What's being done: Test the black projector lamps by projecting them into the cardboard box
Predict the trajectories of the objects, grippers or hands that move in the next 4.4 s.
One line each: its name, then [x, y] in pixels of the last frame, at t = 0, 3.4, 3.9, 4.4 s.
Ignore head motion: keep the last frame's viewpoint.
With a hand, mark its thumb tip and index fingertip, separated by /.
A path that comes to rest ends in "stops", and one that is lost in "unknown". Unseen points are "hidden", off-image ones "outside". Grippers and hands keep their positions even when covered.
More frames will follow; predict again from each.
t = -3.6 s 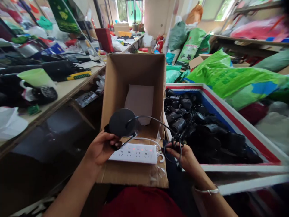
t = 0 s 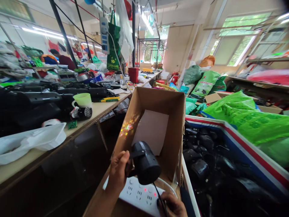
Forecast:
left hand: [129, 152]/[126, 166] outside/[206, 214] outside/[207, 211] outside
right hand: [159, 200]/[158, 201] outside outside unknown

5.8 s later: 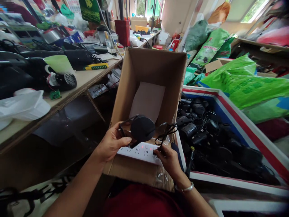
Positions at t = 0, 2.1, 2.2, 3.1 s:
black projector lamp: [142, 128] [145, 126] [145, 126] [155, 137]
left hand: [133, 139]/[131, 124] [135, 137]/[135, 123] [137, 137]/[136, 125] [143, 155]/[154, 145]

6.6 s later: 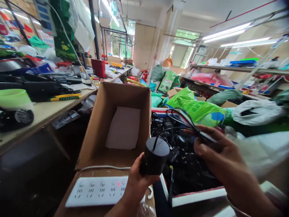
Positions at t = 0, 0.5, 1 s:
black projector lamp: [154, 157] [156, 179] [155, 196]
left hand: [157, 175]/[147, 153] [140, 175]/[138, 162] [145, 215]/[138, 190]
right hand: [193, 149]/[193, 132] [174, 191]/[168, 162] [161, 215]/[158, 180]

